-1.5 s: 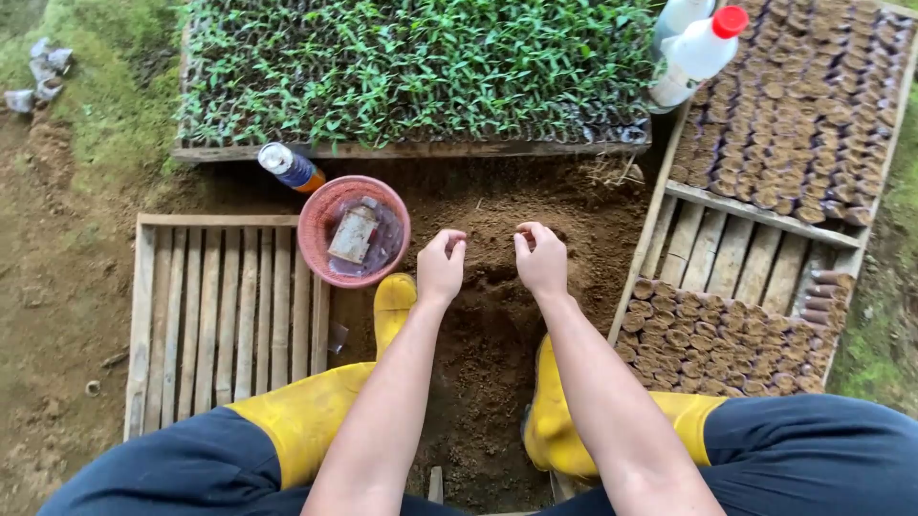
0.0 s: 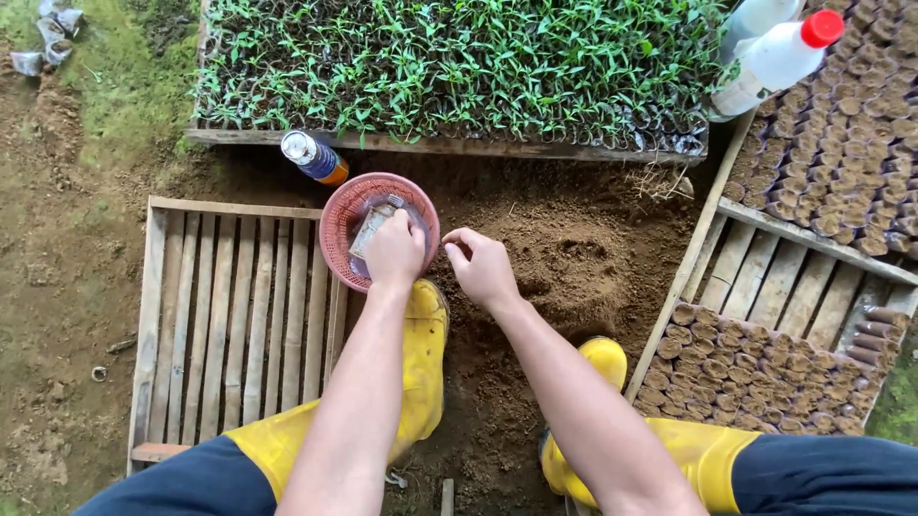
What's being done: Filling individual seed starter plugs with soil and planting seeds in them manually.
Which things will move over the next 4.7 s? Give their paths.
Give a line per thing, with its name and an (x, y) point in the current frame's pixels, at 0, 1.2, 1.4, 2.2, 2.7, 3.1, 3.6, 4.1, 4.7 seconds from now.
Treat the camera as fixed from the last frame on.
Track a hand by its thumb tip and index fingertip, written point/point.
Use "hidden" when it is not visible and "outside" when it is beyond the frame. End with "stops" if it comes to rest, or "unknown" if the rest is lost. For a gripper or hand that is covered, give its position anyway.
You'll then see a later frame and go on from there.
small clear plastic seedling bag: hidden (496, 260) (511, 265) (446, 236) (440, 234) (447, 234) (449, 232) (524, 252) (599, 274)
small clear plastic seedling bag: hidden hidden hidden (433, 236) (400, 240) (383, 224) hidden hidden hidden
left hand: (413, 228)/(409, 232) (492, 257)/(495, 267) (503, 261)/(508, 267) (435, 235)/(438, 231) (397, 240)/(396, 237) (391, 245)/(390, 236) (439, 227)/(429, 221) (517, 255)/(513, 252) (591, 288)/(592, 283)
right hand: (449, 247)/(441, 241) (511, 260)/(503, 236) (516, 272)/(510, 257) (452, 227)/(448, 216) (450, 226)/(448, 220) (453, 224)/(453, 218) (456, 227)/(454, 217) (537, 260)/(530, 240) (607, 287)/(603, 275)

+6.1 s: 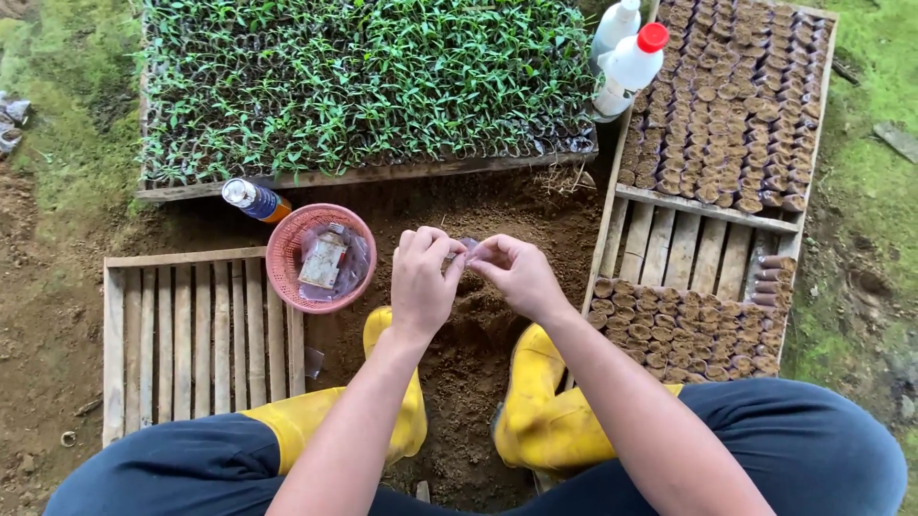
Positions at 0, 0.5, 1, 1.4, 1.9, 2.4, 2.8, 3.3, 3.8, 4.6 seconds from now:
small clear plastic seedling bag: (468, 251) (491, 254) (478, 247) (479, 254) (466, 253) (468, 256) (460, 251) (473, 261) stops
left hand: (464, 256)/(460, 256) (486, 264)/(488, 267) (475, 255)/(478, 256) (468, 255)/(470, 256) (456, 260)/(459, 265) (464, 260)/(462, 263) (470, 282)/(468, 262) (468, 285)/(471, 277) stops
right hand: (469, 267)/(469, 252) (484, 272)/(483, 265) (467, 268)/(466, 261) (470, 265)/(463, 253) (468, 307)/(456, 275) (495, 267)/(475, 256) (491, 277)/(481, 271) (486, 263)/(462, 253) (480, 243)/(463, 239) (475, 252)/(472, 250)

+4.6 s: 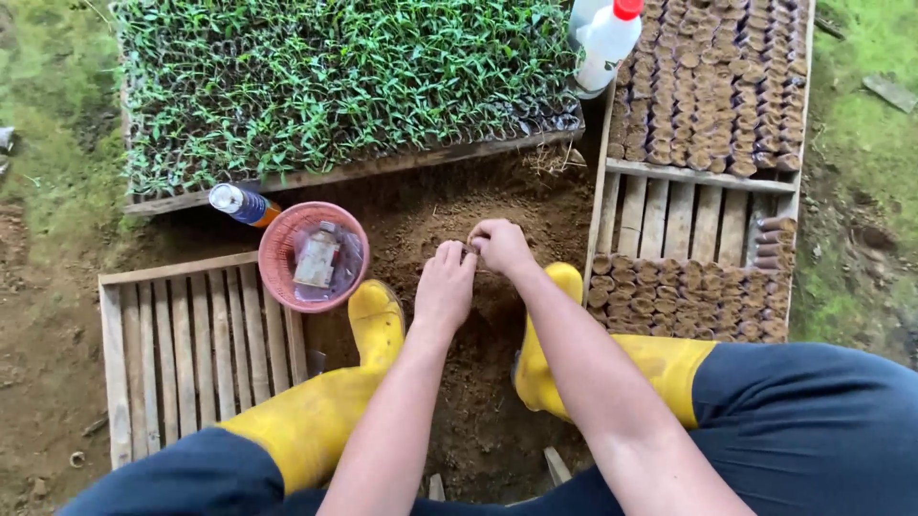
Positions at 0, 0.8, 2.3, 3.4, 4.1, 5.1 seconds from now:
small clear plastic seedling bag: (472, 249) (466, 246) (468, 242) (493, 235) (493, 236) (492, 256)
left hand: (467, 269)/(471, 263) (465, 271)/(468, 249) (465, 262)/(472, 246) (490, 251)/(496, 252) (501, 248)/(499, 253) (463, 229)/(501, 240)
right hand: (473, 242)/(469, 239) (466, 243)/(466, 240) (514, 277)/(503, 269) (506, 228)/(494, 219) (502, 240)/(484, 238) (491, 244)/(496, 237)

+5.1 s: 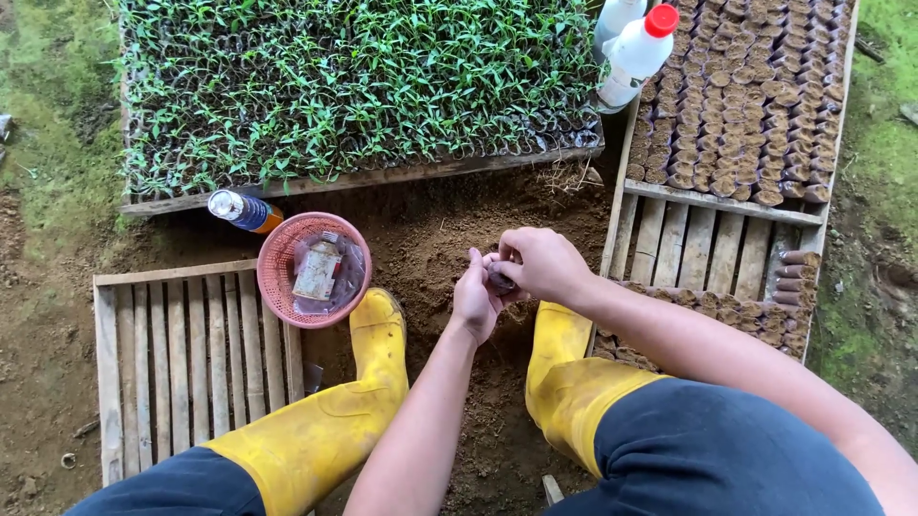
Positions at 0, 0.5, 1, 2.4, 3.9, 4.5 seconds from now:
small clear plastic seedling bag: (499, 280) (496, 279) (501, 283) (478, 283) stops
left hand: (470, 248)/(510, 261) (471, 242)/(509, 268) (472, 242)/(513, 272) (458, 251)/(493, 266) (452, 255)/(488, 267) (451, 253)/(487, 264)
right hand: (499, 269)/(505, 261) (497, 282)/(506, 262) (502, 283)/(506, 268) (514, 262)/(506, 264) (514, 244)/(512, 240) (515, 248)/(510, 249)

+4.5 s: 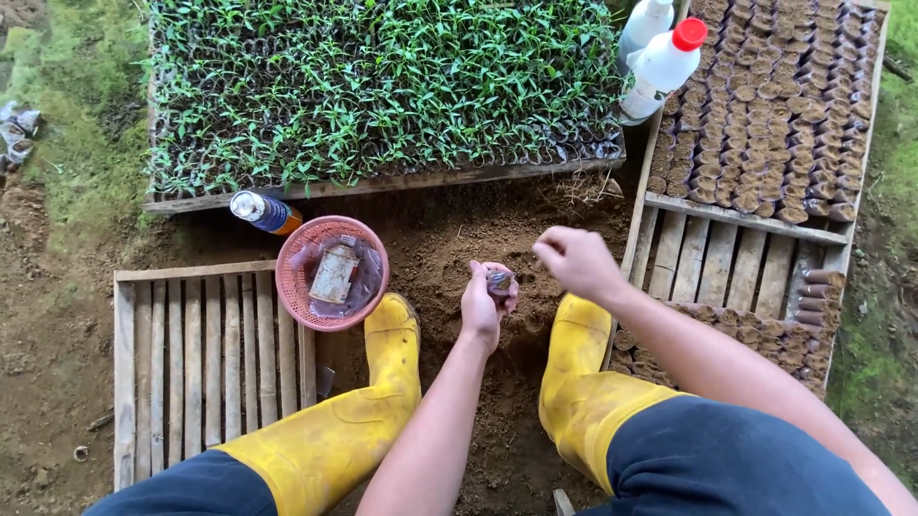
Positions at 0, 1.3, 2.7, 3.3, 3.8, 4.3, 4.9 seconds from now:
left hand: (469, 260)/(505, 272) (475, 260)/(506, 273) (487, 259)/(508, 270) (461, 261)/(495, 274) (458, 260)/(498, 275) (460, 261)/(499, 272) (490, 259)/(515, 277)
right hand: (535, 257)/(530, 258) (520, 278)/(510, 279) (525, 285)/(524, 282) (539, 294)/(517, 282) (527, 294)/(510, 291) (513, 281)/(498, 281) (510, 280)/(511, 274)

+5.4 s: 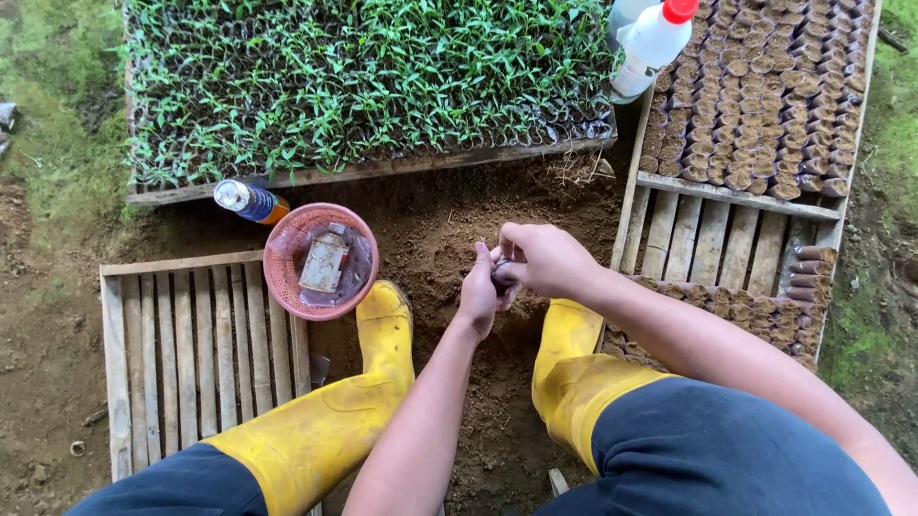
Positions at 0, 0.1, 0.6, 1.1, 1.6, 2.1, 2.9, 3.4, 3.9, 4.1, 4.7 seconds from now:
small clear plastic seedling bag: (501, 277) (503, 277) (505, 266) (506, 266) (492, 259) (485, 261) (492, 264) (496, 266) (504, 269) stops
left hand: (474, 241)/(520, 254) (468, 242)/(526, 253) (535, 277)/(528, 255) (529, 271)/(530, 258) (517, 260)/(514, 247) (513, 260)/(506, 246) (520, 275)/(505, 246) (527, 276)/(514, 246) stops
right hand: (500, 274)/(509, 256) (503, 272)/(511, 257) (506, 268)/(514, 256) (505, 262)/(513, 254) (522, 226)/(508, 229) (528, 300)/(518, 295) (508, 258)/(493, 261) (499, 260)/(504, 247) (508, 267)/(514, 260) (503, 273)/(517, 255) (505, 274)/(515, 261)

